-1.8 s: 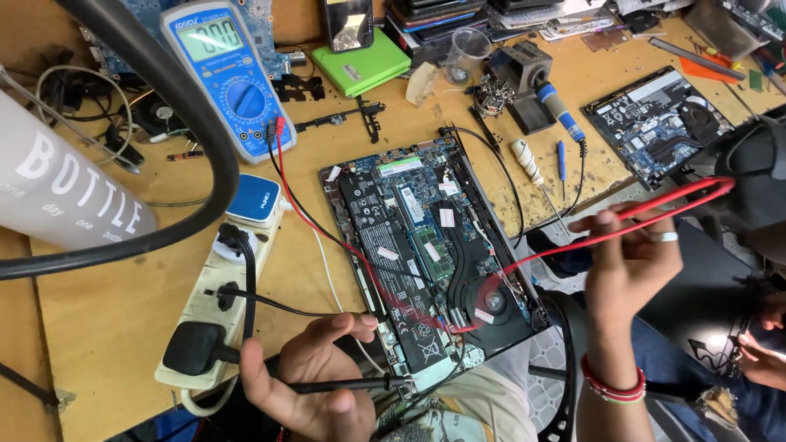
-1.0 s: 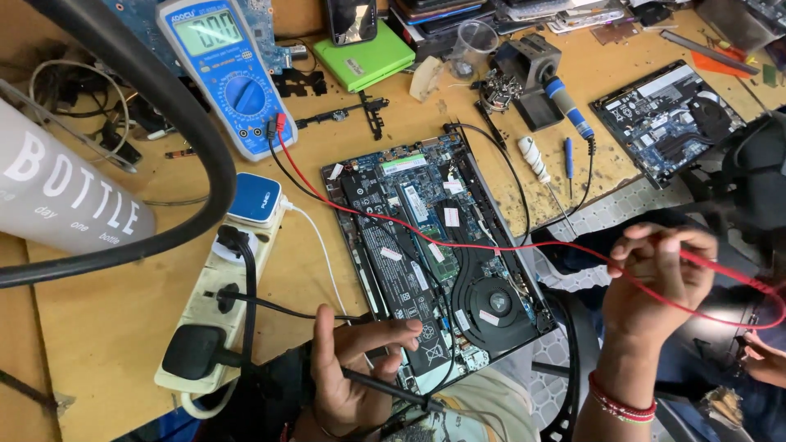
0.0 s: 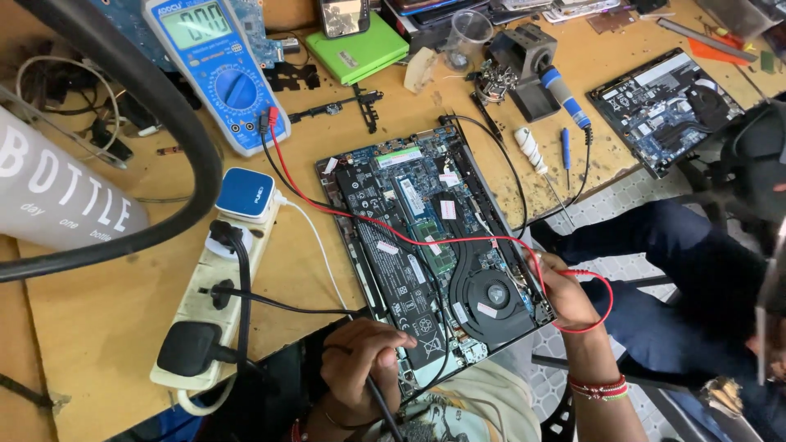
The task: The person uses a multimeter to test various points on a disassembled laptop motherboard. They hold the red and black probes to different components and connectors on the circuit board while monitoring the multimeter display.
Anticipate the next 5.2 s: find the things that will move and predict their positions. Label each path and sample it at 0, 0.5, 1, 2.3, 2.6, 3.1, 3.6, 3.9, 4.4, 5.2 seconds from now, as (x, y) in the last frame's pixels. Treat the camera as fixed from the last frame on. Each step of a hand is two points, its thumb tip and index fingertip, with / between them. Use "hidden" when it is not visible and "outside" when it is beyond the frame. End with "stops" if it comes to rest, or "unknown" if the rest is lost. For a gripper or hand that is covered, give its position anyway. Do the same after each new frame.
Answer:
open laptop with exposed motherboard: (432, 246) (431, 247) (441, 250) (447, 276) (448, 282) (447, 307) (468, 297) (508, 285) (564, 289) (516, 326)
red multimeter probe: (559, 273) (547, 270) (557, 301) (535, 329) (531, 324) (534, 318) (560, 324) (608, 332) (688, 342) (638, 330)
black multimeter probe: (381, 405) (381, 397) (385, 394) (405, 376) (402, 383) (400, 384) (392, 399) (395, 404) (411, 379) (438, 343)
left hand: (392, 350)/(405, 339) (388, 341)/(403, 333) (384, 337)/(397, 328) (409, 328)/(402, 316) (406, 338)/(402, 324) (401, 338)/(398, 324) (402, 361)/(400, 333) (404, 362)/(403, 334) (426, 327)/(424, 289) (454, 300)/(442, 261)
right hand: (534, 259)/(527, 257) (515, 269)/(500, 260) (524, 293)/(530, 300) (504, 322)/(508, 323) (497, 320)/(497, 301) (502, 310)/(503, 298) (529, 313)/(527, 301) (574, 318)/(574, 321) (647, 323)/(643, 316) (596, 334)/(582, 321)

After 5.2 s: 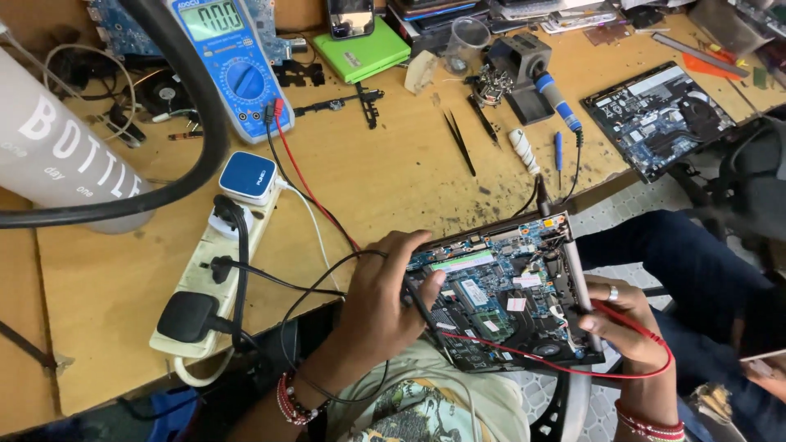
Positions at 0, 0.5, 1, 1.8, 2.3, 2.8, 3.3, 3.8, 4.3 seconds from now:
open laptop with exposed motherboard: (497, 298) (499, 298) (486, 297) (483, 287) (490, 280) (475, 286) (474, 280) stops
red multimeter probe: (620, 318) (636, 310) (593, 309) stops
black multimeter probe: (424, 313) (457, 295) (426, 325) (411, 327) (414, 306) (458, 300) (487, 300) (508, 300) (518, 301)
left hand: (440, 272)/(431, 238) (469, 234)/(476, 219) (459, 297)/(453, 209) (406, 268)/(431, 226) (412, 288)/(432, 237) (461, 305)/(492, 299) (494, 329)/(520, 289) (484, 313)/(503, 284) (490, 329)/(532, 318)
right hand: (580, 321)/(568, 310) (600, 272)/(579, 279) (571, 261)/(556, 267) (567, 264)/(563, 256) (568, 264)/(566, 256) (551, 291)/(566, 268) (541, 301)/(542, 288) (533, 316)/(539, 291) (556, 295)/(550, 289)

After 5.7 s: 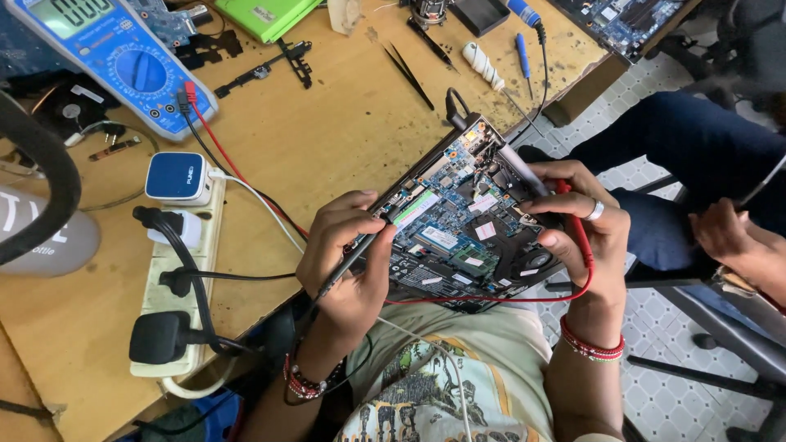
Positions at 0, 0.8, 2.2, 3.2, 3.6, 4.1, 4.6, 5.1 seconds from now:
open laptop with exposed motherboard: (457, 228) (454, 228) (456, 226) (451, 226) (450, 221) (450, 218) (454, 218) (455, 210)
red multimeter probe: (577, 225) (576, 226) (575, 226) (567, 225) (563, 222) (562, 219) (566, 221) (603, 211)
left hand: (390, 224)/(381, 219) (364, 234)/(369, 238) (387, 227)/(378, 228) (378, 236)/(380, 233) (378, 237)/(375, 232) (384, 236)/(379, 228) stops
right hand: (538, 236)/(524, 209) (536, 238)/(522, 212) (536, 236)/(523, 211) (532, 231)/(522, 204) (533, 222)/(521, 194) (534, 218)/(520, 194) (537, 215)/(521, 191) (636, 215)/(576, 196)

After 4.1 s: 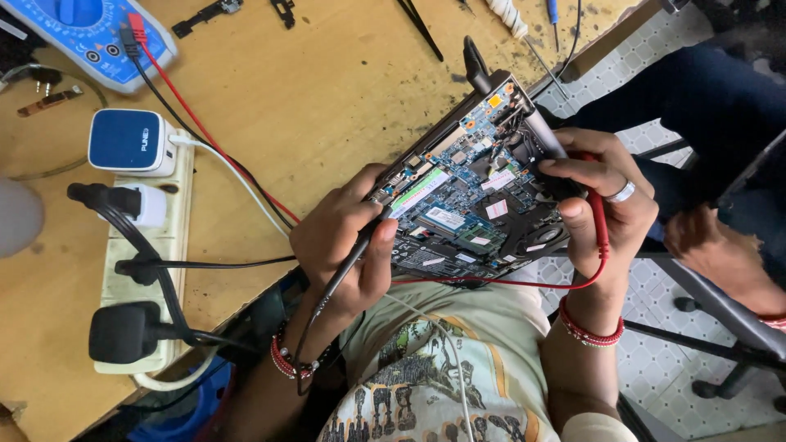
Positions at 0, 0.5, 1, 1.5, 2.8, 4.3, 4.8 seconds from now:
red multimeter probe: (597, 206) (603, 210) (652, 201) (570, 204) (532, 232) (530, 220) (547, 216)
right hand: (565, 206)/(545, 172) (571, 204)/(548, 169) (702, 212)/(615, 178) (529, 178)/(561, 186) (500, 212)/(513, 217) (498, 199)/(512, 202) (520, 204)/(534, 196)

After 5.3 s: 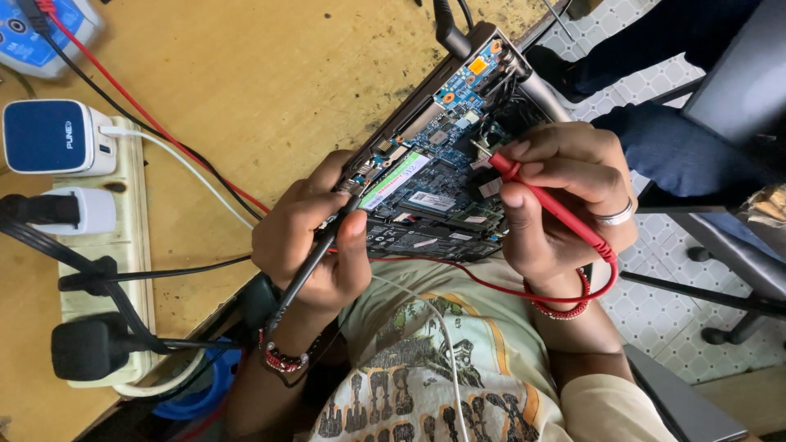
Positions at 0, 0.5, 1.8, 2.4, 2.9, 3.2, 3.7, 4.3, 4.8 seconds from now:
open laptop with exposed motherboard: (445, 174) (445, 174) (440, 174) (424, 183) (421, 185) (425, 184) (439, 180) stops
red multimeter probe: (550, 203) (553, 196) (557, 171) (531, 185) (508, 195) (511, 199) (544, 195) (535, 198) (524, 206)
right hand: (516, 186)/(532, 178) (515, 177)/(537, 165) (495, 159)/(494, 135) (463, 158)/(474, 138) (455, 157)/(459, 146) (464, 166)/(465, 148) (492, 172)/(506, 158) (491, 171)/(499, 159) (487, 181)/(495, 169)

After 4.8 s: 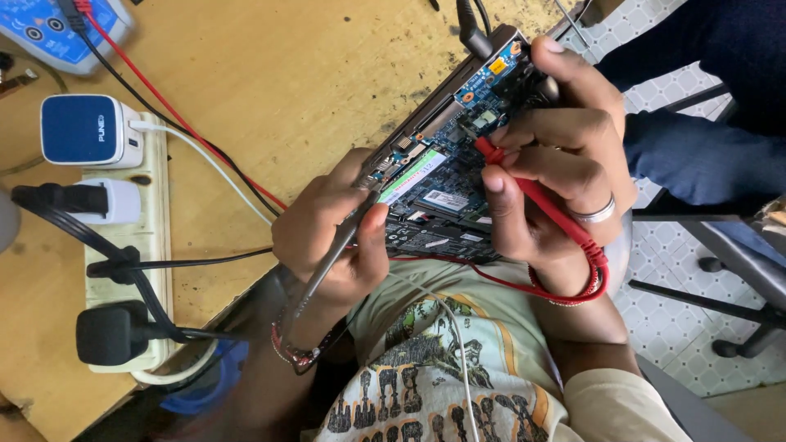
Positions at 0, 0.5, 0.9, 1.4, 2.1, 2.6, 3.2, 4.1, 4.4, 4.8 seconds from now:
red multimeter probe: (540, 200) (527, 212) (520, 219) (530, 210) stops
right hand: (504, 175)/(512, 164) (494, 173)/(502, 176) (488, 177)/(494, 175) (493, 173)/(502, 173) (494, 176)/(502, 168) (492, 178)/(503, 169) (491, 177)/(502, 168) (493, 178)/(502, 170) (494, 175)/(502, 169) (493, 181)/(503, 172)

